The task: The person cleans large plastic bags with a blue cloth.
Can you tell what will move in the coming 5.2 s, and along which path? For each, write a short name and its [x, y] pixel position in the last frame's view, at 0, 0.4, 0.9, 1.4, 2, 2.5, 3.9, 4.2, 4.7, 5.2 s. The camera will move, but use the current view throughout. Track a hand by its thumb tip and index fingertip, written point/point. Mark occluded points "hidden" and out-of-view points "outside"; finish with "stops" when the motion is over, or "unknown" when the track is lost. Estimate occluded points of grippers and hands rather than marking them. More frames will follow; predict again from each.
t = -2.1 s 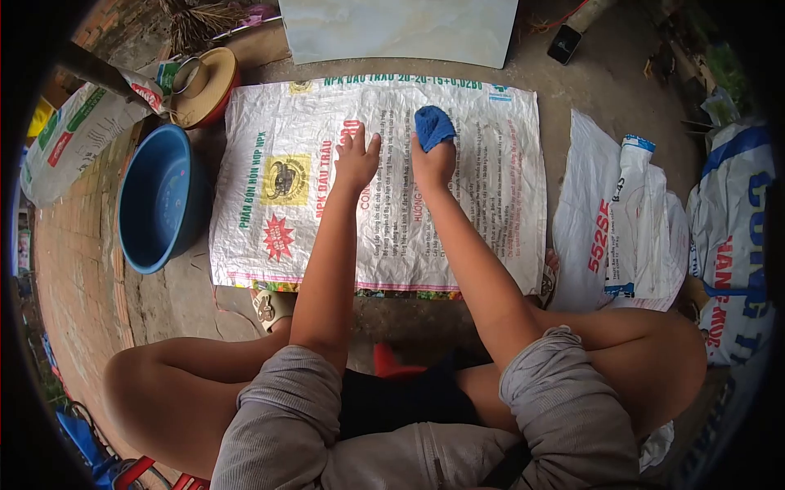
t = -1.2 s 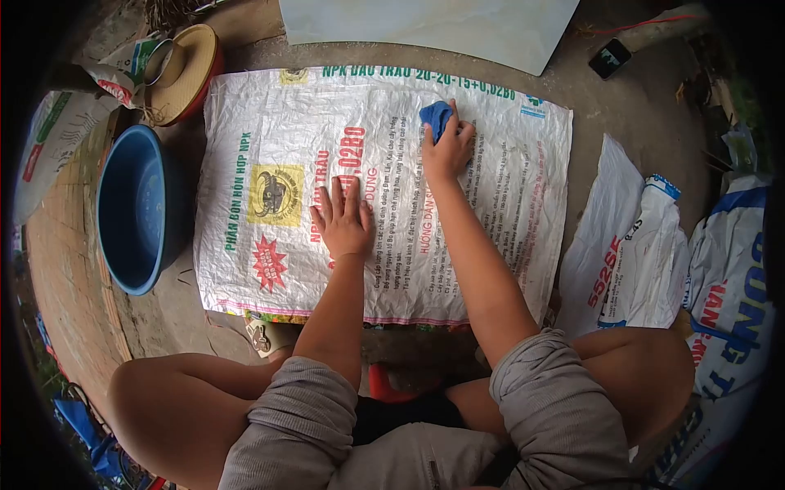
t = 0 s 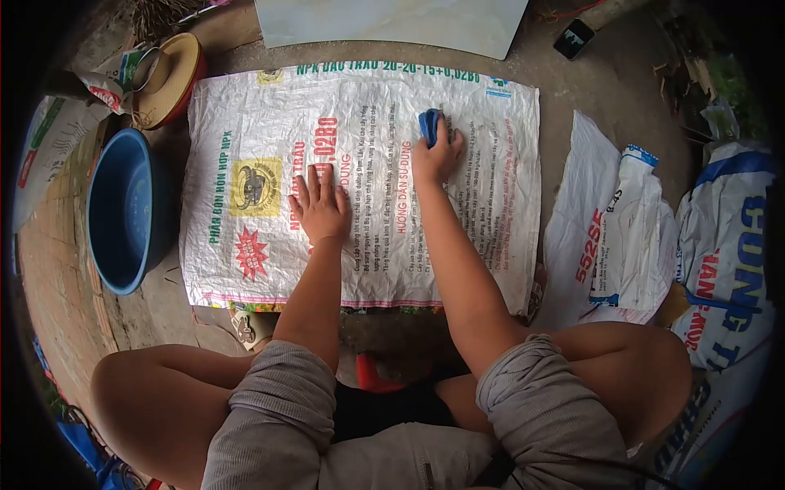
blue cloth: [430, 125] [373, 164] [452, 139] [326, 147] [444, 109] [338, 172] [339, 166] [242, 160] [421, 132] [240, 146]
left hand: [337, 189]/[327, 166] [338, 189]/[326, 167] [337, 189]/[326, 166] [339, 190]/[323, 168] [338, 188]/[324, 165] [325, 179]/[315, 166] [342, 185]/[339, 158] [254, 165]/[240, 155] [418, 155]/[430, 131] [248, 158]/[241, 138]
right hand: [427, 137]/[445, 117] [378, 195]/[362, 177] [439, 158]/[448, 134] [331, 166]/[323, 147] [431, 127]/[443, 106] [342, 192]/[337, 171] [407, 182]/[440, 164] stops

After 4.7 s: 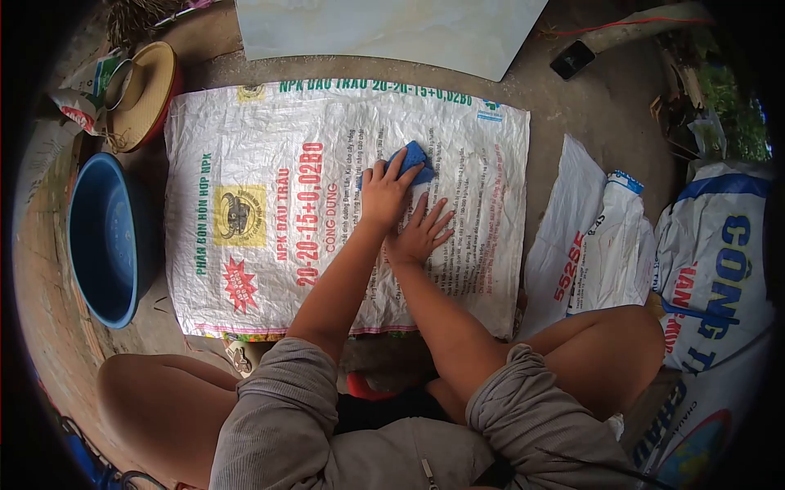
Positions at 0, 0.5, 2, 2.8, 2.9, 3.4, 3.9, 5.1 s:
blue cloth: [411, 163] [221, 171] [394, 228] [445, 245] [445, 247] [453, 254] [590, 413] outside
white feed sack with pig drawing and blue trim: [613, 245] [613, 245] [613, 245] [613, 245] [609, 253] [606, 231] [642, 261] [429, 291]
left hand: [406, 186]/[421, 163] [230, 184]/[222, 162] [406, 230]/[382, 189] [462, 247]/[448, 201] [462, 249]/[453, 205] [470, 258]/[465, 215] [618, 437]/[687, 331] unknown
right hand: [392, 217]/[426, 195] [394, 212]/[428, 193] [521, 276]/[538, 268] [582, 293]/[577, 319] [579, 302]/[576, 330] [601, 266]/[599, 264] [673, 364]/[678, 362] [393, 450]/[365, 437]

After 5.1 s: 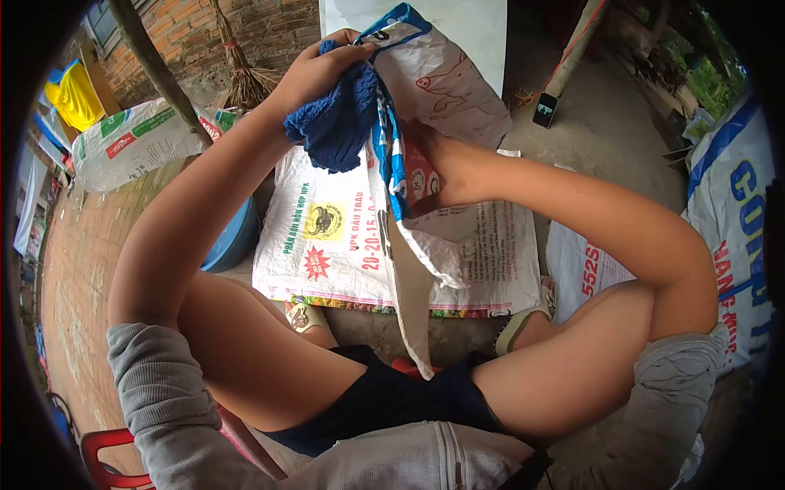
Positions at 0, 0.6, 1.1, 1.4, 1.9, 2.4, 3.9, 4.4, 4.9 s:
blue cloth: [336, 113] [356, 114] [292, 111] [335, 111] [284, 122] [299, 136] [305, 292] [356, 121] [395, 115]
white feed sack with pig drawing and blue trim: [423, 129] [414, 143] [407, 142] [372, 169] [369, 157] [395, 136] [398, 222] stops
left hand: [369, 47]/[372, 48] [353, 57]/[356, 57] [316, 66]/[316, 71] [380, 92]/[364, 34] [322, 105]/[310, 40] [335, 118]/[304, 64] [344, 287]/[366, 277] [396, 108]/[398, 68] [434, 84]/[429, 69]
right hand: [414, 214]/[397, 123] [439, 256]/[400, 183] [461, 136]/[465, 131] [438, 76]/[450, 73] [432, 70]/[443, 61] [556, 30]/[552, 25] [569, 231]/[563, 234] [456, 156]/[450, 145] [460, 57]/[463, 51]

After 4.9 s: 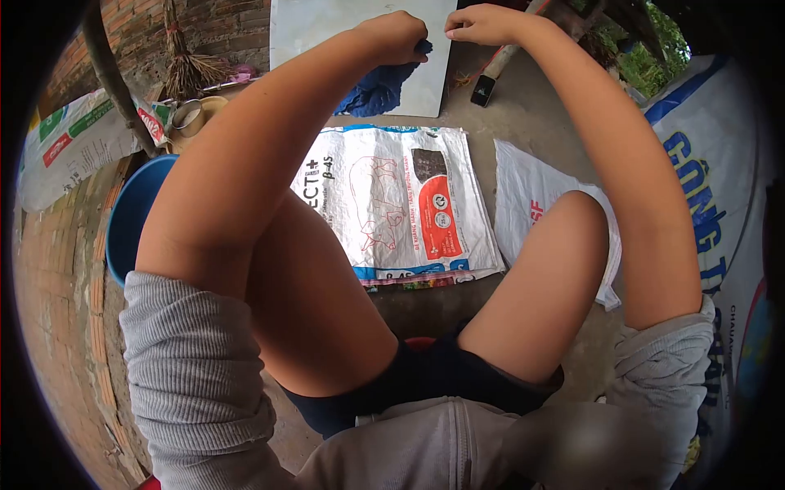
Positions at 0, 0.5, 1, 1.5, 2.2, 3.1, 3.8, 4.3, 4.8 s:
blue cloth: [380, 87] [297, 123] [331, 161] [328, 163] [332, 159] [331, 161] [330, 161] [275, 191] [323, 158]
left hand: [423, 60]/[417, 46] [341, 92]/[348, 75] [348, 173]/[336, 151] [342, 171]/[334, 157] [344, 166]/[334, 154] [342, 171]/[333, 154] [338, 173]/[334, 155] [286, 202]/[275, 186] [327, 171]/[331, 154]
right hand: [446, 38]/[443, 33] [410, 165]/[411, 153] [399, 168]/[404, 153] stops

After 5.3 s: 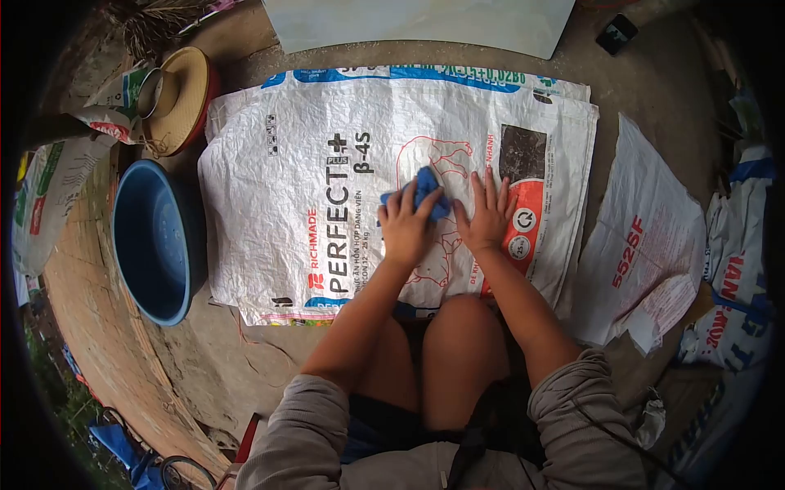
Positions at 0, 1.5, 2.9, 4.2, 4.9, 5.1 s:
blue cloth: [420, 196] [357, 158] [474, 123] [557, 177] [414, 156] [534, 147]
left hand: [430, 219]/[438, 191] [350, 185]/[326, 150] unknown
right hand: [457, 203]/[475, 174] [458, 206]/[475, 177] [467, 151]/[472, 117] [552, 194]/[561, 173] [404, 179]/[381, 159] [531, 159]/[530, 137]

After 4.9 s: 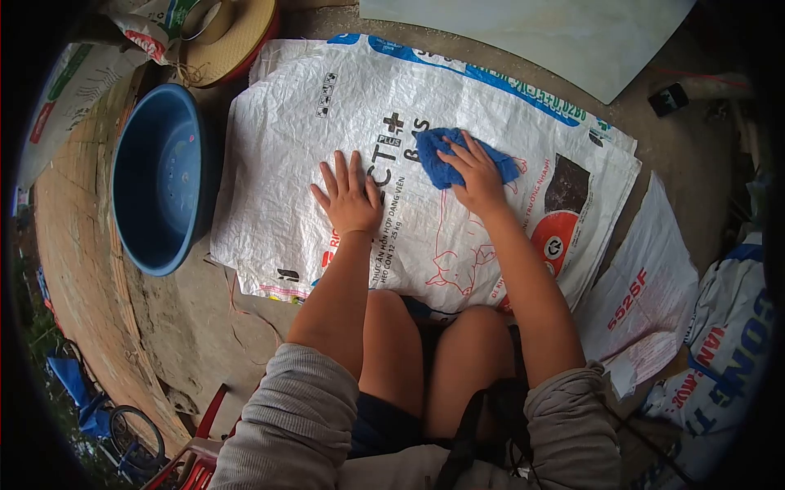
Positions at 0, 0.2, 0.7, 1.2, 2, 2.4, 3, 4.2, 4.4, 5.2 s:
blue cloth: [464, 158] [577, 182] [428, 175] [594, 196] [524, 172] [518, 179] [393, 173] [264, 187] [414, 155] [335, 129]
right hand: [457, 179]/[440, 153] [572, 192]/[576, 172] [424, 200]/[407, 170] [584, 211]/[595, 191] [510, 190]/[515, 155] [538, 168]/[542, 160] [492, 189]/[519, 173] unknown

